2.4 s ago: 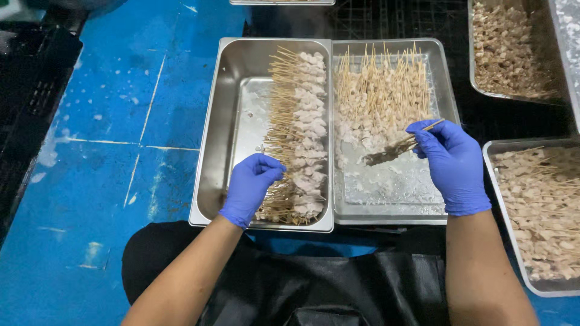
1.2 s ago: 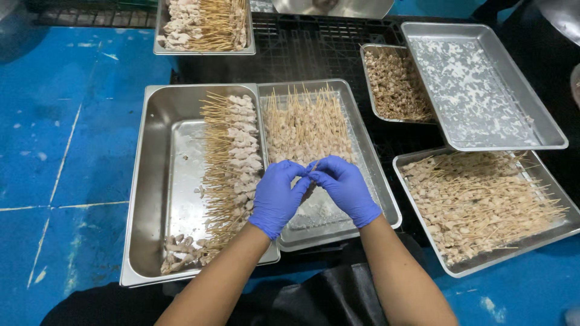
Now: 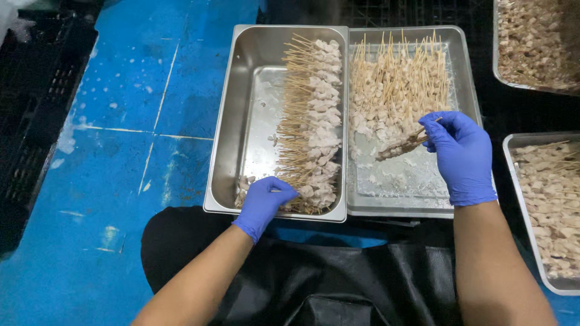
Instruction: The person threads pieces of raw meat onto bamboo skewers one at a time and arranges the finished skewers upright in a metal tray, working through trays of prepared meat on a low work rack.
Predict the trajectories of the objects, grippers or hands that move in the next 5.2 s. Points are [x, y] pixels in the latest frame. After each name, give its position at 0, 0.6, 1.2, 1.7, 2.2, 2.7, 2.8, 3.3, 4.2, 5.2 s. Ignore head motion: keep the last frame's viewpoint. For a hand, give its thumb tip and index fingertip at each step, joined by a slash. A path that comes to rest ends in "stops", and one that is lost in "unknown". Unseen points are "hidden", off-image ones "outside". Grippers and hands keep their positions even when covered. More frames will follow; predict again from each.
bunch of meat skewers: [402, 147] [391, 154] [384, 153] [371, 155] [371, 159] [395, 146] [394, 146] [394, 149] [381, 165] [382, 154]
left hand: [296, 193]/[291, 192] [290, 188]/[279, 175] [386, 149]/[385, 137] [368, 159]/[363, 137] [352, 147]/[352, 141] [268, 187]/[268, 182] [273, 191]/[273, 186] [267, 194]/[266, 190] [313, 178]/[313, 167] [375, 150]/[379, 132]
right hand: [426, 122]/[427, 121] [409, 136]/[406, 130] [387, 155]/[386, 143] [379, 154]/[375, 140] [391, 146]/[391, 139] [420, 131]/[422, 125] [419, 130]/[421, 124] [420, 131]/[421, 124] [397, 150]/[393, 142] [399, 147]/[396, 122]

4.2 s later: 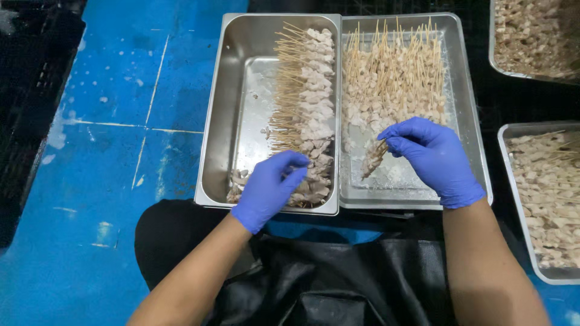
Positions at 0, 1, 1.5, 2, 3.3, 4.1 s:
bunch of meat skewers: [374, 157] [375, 146] [374, 145] [371, 151] [369, 153] [319, 145]
left hand: [305, 171]/[306, 160] [368, 142]/[372, 123] [373, 132]/[373, 124] [366, 134]/[367, 125] [293, 123]/[290, 121] [308, 133]/[307, 124]
right hand: [391, 141]/[386, 134] [392, 138]/[389, 113] [391, 141]/[392, 118] [386, 144]/[390, 116] [386, 139]/[388, 124] [328, 135]/[328, 118]

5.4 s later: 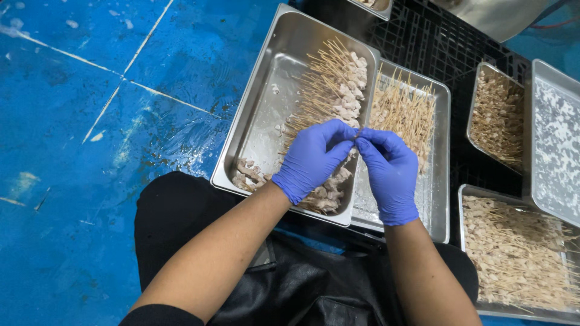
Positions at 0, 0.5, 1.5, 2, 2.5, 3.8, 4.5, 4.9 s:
bunch of meat skewers: [353, 148] [360, 164] [332, 145] [342, 147] [343, 155] hidden hidden hidden
meat skewer: hidden hidden hidden hidden hidden hidden [354, 169] [384, 160]
left hand: [351, 144]/[352, 137] [334, 120]/[335, 116] [335, 131]/[337, 124] [341, 140]/[343, 133] [343, 143]/[348, 140] [320, 114]/[322, 108] [342, 148]/[342, 144] [315, 149]/[313, 146]
right hand: [358, 144]/[361, 134] [376, 149]/[376, 142] [345, 137]/[346, 125] [347, 147]/[349, 132] [346, 159]/[349, 148] [306, 194]/[309, 188] [360, 160]/[362, 155] [398, 153]/[404, 149]

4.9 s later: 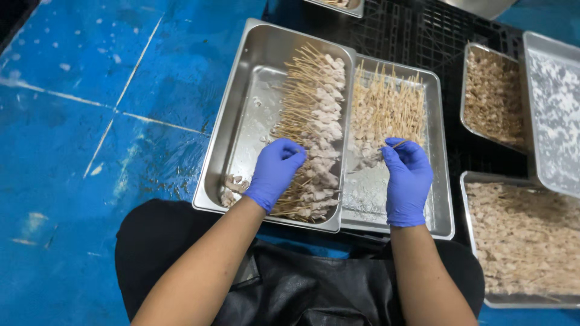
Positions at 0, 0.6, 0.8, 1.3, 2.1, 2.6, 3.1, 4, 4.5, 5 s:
bunch of meat skewers: hidden hidden hidden hidden [373, 147] [387, 153] [398, 145] [281, 144] [269, 149] [252, 170]
left hand: [302, 155]/[300, 153] [280, 182]/[281, 177] [285, 182]/[287, 177] [278, 183]/[277, 161] [281, 155]/[275, 143] [284, 145]/[277, 134] [309, 150]/[312, 140] [267, 139]/[269, 121] [219, 169]/[226, 162] [214, 188]/[226, 180]
right hand: [385, 149]/[391, 145] [339, 160]/[339, 151] [311, 167]/[308, 157] [301, 172]/[303, 166] [365, 127]/[375, 127] [385, 134]/[387, 132] [426, 139]/[430, 131] [299, 142]/[297, 119] [287, 139]/[287, 131] [260, 161]/[260, 155]

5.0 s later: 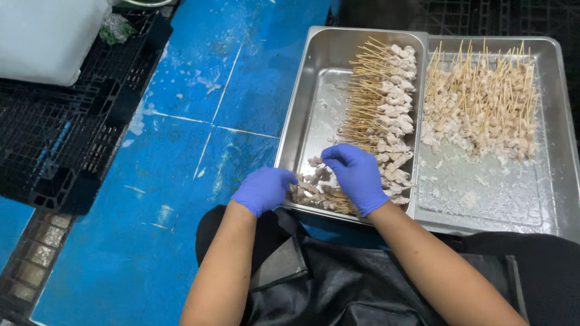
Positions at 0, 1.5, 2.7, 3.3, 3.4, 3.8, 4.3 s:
bunch of meat skewers: [319, 169] [321, 182] hidden hidden hidden hidden hidden
bunch of meat skewers: hidden hidden [490, 141] [492, 142] [492, 143] [501, 142] [501, 131]
left hand: [286, 187]/[297, 179] [308, 177]/[312, 177] [313, 156]/[312, 146] [314, 141]/[310, 134] [314, 140]/[309, 133] [315, 137]/[310, 131] [333, 139]/[331, 131]
right hand: [326, 160]/[326, 154] [326, 173]/[324, 166] [486, 112]/[486, 105] [480, 124]/[505, 110] [484, 125]/[500, 116] [494, 123]/[498, 123] [521, 112]/[518, 107]

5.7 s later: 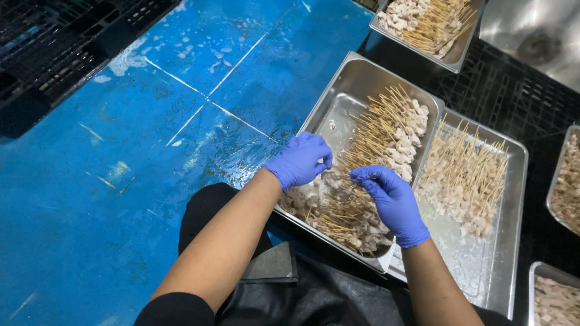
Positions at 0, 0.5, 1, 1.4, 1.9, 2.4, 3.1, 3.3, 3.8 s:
bunch of meat skewers: [341, 179] [354, 172] [338, 184] [337, 176] [327, 183] [346, 173] [307, 186] [315, 183] [337, 176]
left hand: [324, 169]/[328, 165] [294, 184]/[304, 187] [337, 180]/[341, 172] [323, 155]/[322, 151] [331, 167]/[330, 162] [305, 156]/[304, 154] [292, 171]/[302, 157] [290, 159]/[296, 146] [284, 169]/[282, 160]
right hand: [363, 183]/[357, 174] [383, 175]/[379, 165] [355, 182]/[352, 176] [359, 178]/[357, 171] [339, 187]/[336, 181] [370, 172]/[369, 165] [314, 182]/[310, 169] [292, 179]/[288, 169] [337, 167]/[338, 160]

